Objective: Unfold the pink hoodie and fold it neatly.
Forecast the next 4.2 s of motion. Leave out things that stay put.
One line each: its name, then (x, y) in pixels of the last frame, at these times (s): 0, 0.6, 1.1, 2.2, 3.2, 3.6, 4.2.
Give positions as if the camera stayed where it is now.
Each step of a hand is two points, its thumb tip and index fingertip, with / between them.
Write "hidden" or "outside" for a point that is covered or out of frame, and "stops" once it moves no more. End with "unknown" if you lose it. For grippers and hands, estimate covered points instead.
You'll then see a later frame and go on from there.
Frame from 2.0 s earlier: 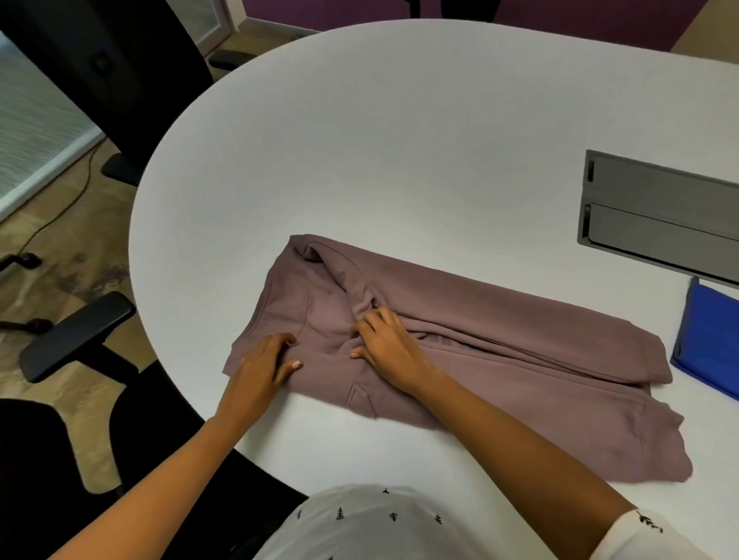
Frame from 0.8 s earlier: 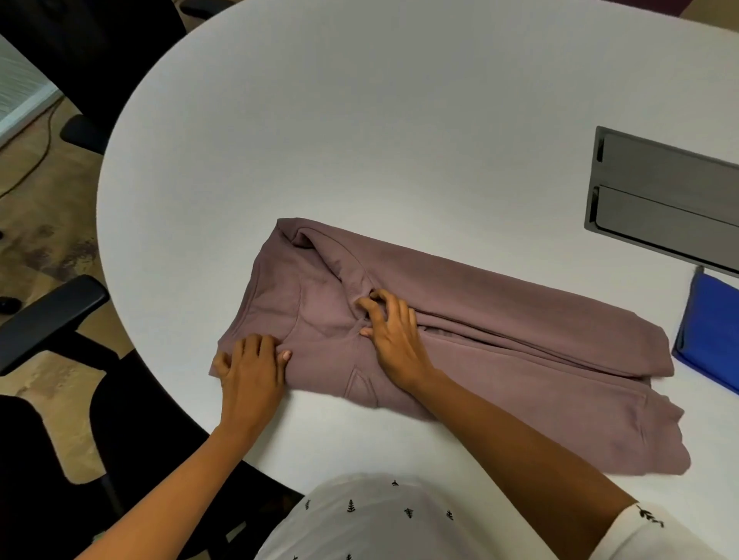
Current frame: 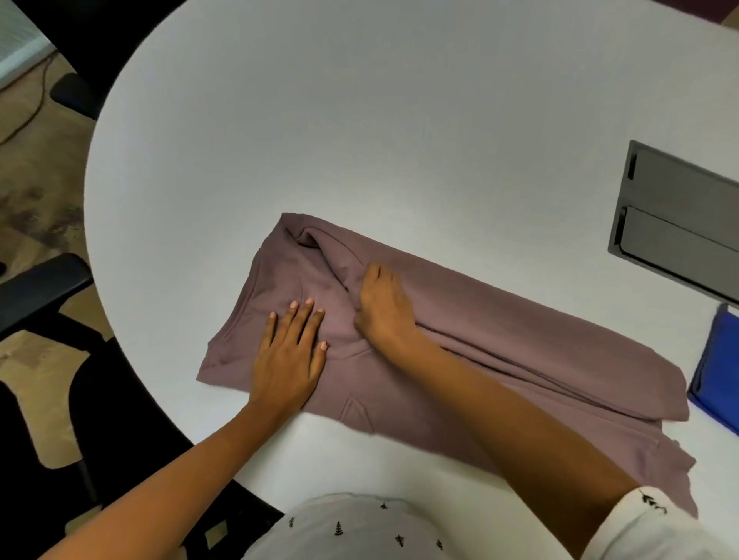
pink hoodie sweatshirt: (456, 352) (452, 342) (456, 340) (448, 356) (440, 361) stops
left hand: (320, 340)/(316, 316) (313, 287)/(306, 263) (294, 211)/(310, 207) (363, 292)/(391, 264) (432, 296)/(432, 258) (421, 296)/(424, 262) (410, 321)/(418, 281)
right hand: (366, 308)/(369, 271) (375, 306)/(371, 275) (369, 306)/(359, 291) (540, 374)/(558, 338) (623, 355)/(633, 339) (636, 349)/(638, 337) (595, 387)/(616, 350)

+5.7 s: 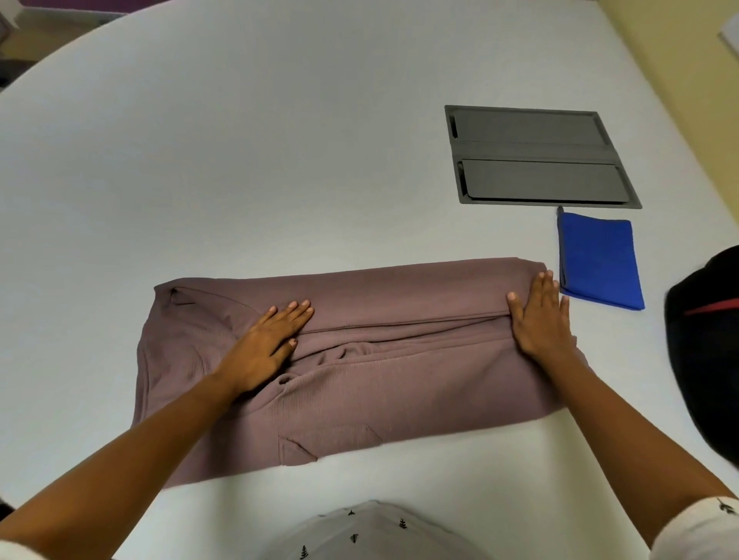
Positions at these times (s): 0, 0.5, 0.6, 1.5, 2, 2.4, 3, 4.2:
pink hoodie sweatshirt: (358, 364) (372, 358) (364, 363) (353, 365) (332, 361) (327, 358) (349, 358) (425, 363)
left hand: (295, 337)/(309, 307) (353, 343)/(352, 331) (341, 347)/(337, 340) (276, 376)/(271, 370) (263, 374)/(260, 374) (272, 362)/(263, 350) (272, 369)/(260, 340) (507, 270)/(501, 259)
right hand: (515, 294)/(542, 276) (483, 388)/(505, 360) (486, 386)/(509, 362) (426, 397)/(440, 359) (337, 359)/(347, 356) (342, 354)/(333, 339) (485, 357)/(504, 331) (547, 388)/(582, 401)

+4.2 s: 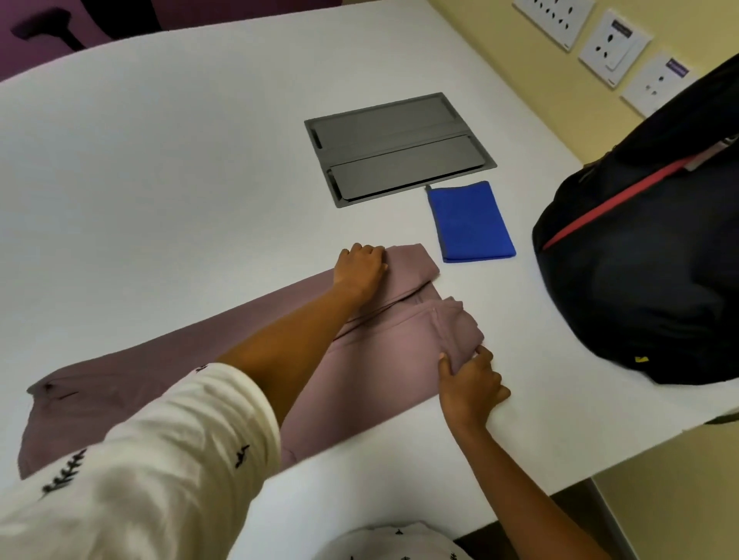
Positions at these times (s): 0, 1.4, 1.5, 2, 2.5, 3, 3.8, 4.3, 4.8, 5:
pink hoodie sweatshirt: (335, 369) (228, 402) (226, 404) (208, 412) (212, 415) (188, 410) (169, 412) (189, 411) (191, 427) (167, 423)
left hand: (382, 259)/(378, 250) (205, 304)/(226, 294) (213, 299)/(223, 298) (221, 291)/(228, 289) (232, 303)/(207, 277) (306, 361)/(292, 328) (251, 330)/(251, 309) (219, 281)/(205, 300) (199, 331)/(186, 306) (258, 364)/(254, 332)
right hand: (446, 354)/(481, 354) (320, 444)/(290, 422) (315, 458)/(294, 428) (285, 433)/(280, 426) (293, 454)/(291, 432) (327, 451)/(314, 414) (287, 449)/(284, 418) (264, 438)/(261, 429) (242, 463)/(245, 449) (275, 398)/(281, 365)

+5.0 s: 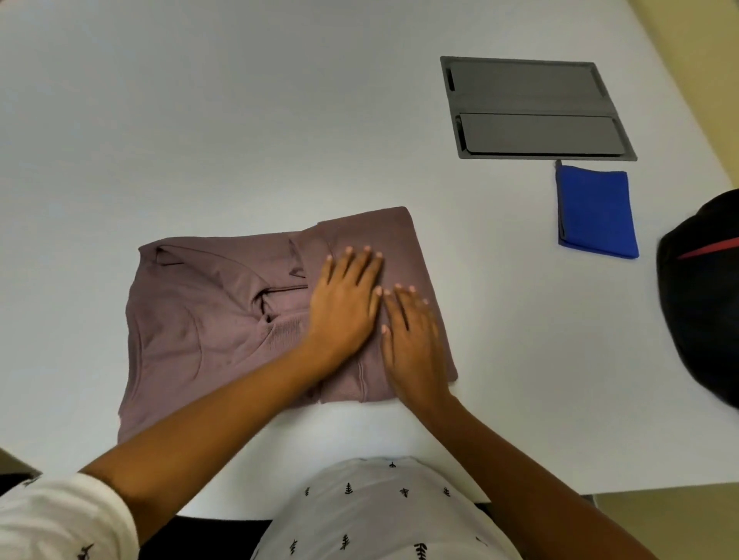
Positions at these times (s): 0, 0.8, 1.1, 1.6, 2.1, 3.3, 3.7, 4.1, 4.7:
pink hoodie sweatshirt: (283, 314) (285, 314) (329, 312) (378, 308) (378, 314) (373, 317) (374, 313) (411, 271) (376, 286)
left hand: (378, 285)/(373, 255) (372, 302)/(356, 269) (406, 285)/(395, 253) (370, 208)/(357, 197) (358, 181)/(352, 200) (403, 197)/(421, 180) (407, 187)/(420, 185) (404, 125)/(424, 113) (296, 219)/(318, 200)
right hand: (386, 323)/(393, 294) (425, 321)/(450, 306) (482, 259)/(494, 244) (476, 319)/(476, 294) (489, 313)/(484, 294) (489, 257)/(502, 236) (476, 255)/(493, 241) (521, 188)/(537, 165) (433, 305)/(427, 285)

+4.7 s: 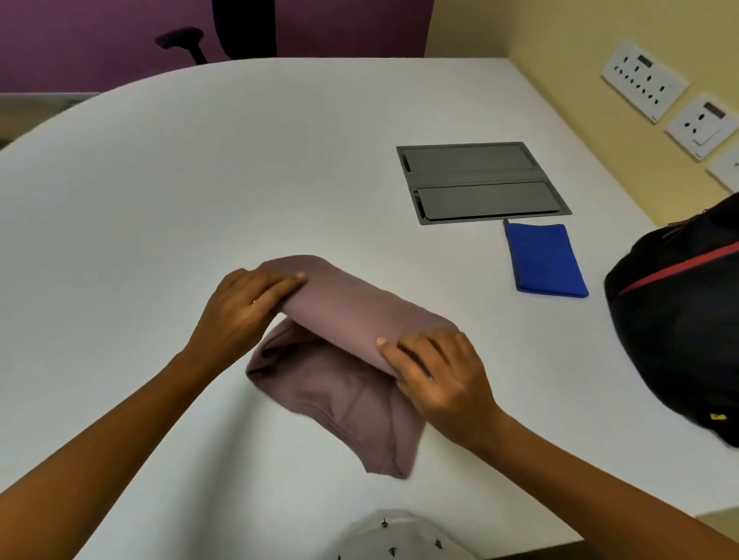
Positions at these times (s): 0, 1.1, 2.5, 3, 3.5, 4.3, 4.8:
pink hoodie sweatshirt: (346, 341) (345, 375) (348, 377) (355, 367) (387, 268) (385, 368) (380, 360)
left hand: (274, 289)/(292, 272) (342, 343)/(345, 305) (328, 300)/(350, 288) (311, 299)/(328, 291) (328, 295)/(338, 292) (362, 383)/(366, 345) (369, 362)/(350, 324)
right hand: (397, 353)/(388, 335) (357, 365)/(361, 322) (389, 370)/(408, 320) (424, 346)/(414, 326) (438, 302)/(430, 290) (409, 378)/(411, 343) (386, 361)/(397, 318)

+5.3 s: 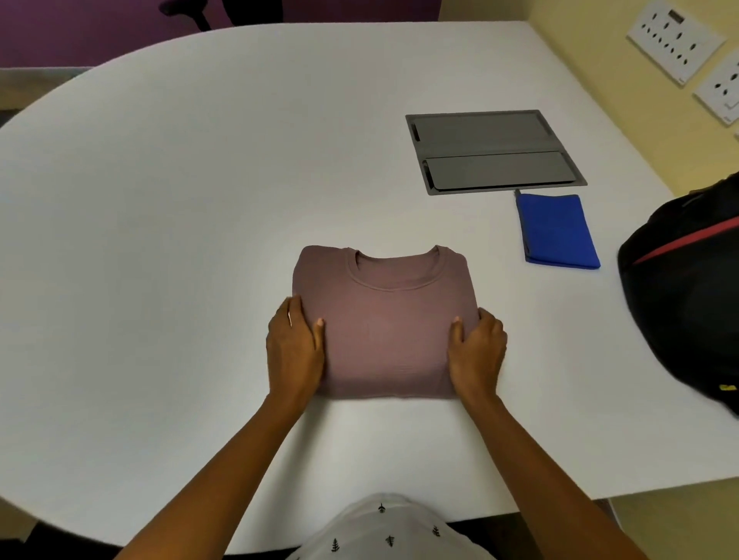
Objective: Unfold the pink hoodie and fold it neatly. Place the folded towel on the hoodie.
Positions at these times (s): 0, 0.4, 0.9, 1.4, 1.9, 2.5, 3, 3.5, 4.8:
left hand: (317, 317)/(293, 295) (311, 310)/(292, 299) (302, 291)/(287, 285) (321, 268)/(309, 268) (373, 295)/(354, 262) (375, 313)/(358, 279) (375, 314)/(359, 280) (372, 315)/(354, 283) (483, 308)/(461, 271)
right hand: (460, 319)/(481, 310) (457, 306)/(466, 290) (440, 294)/(460, 271) (472, 294)/(485, 280) (422, 303)/(444, 275) (416, 319)/(448, 290) (406, 349)/(427, 312) (435, 379)/(412, 348) (559, 265)/(556, 243)

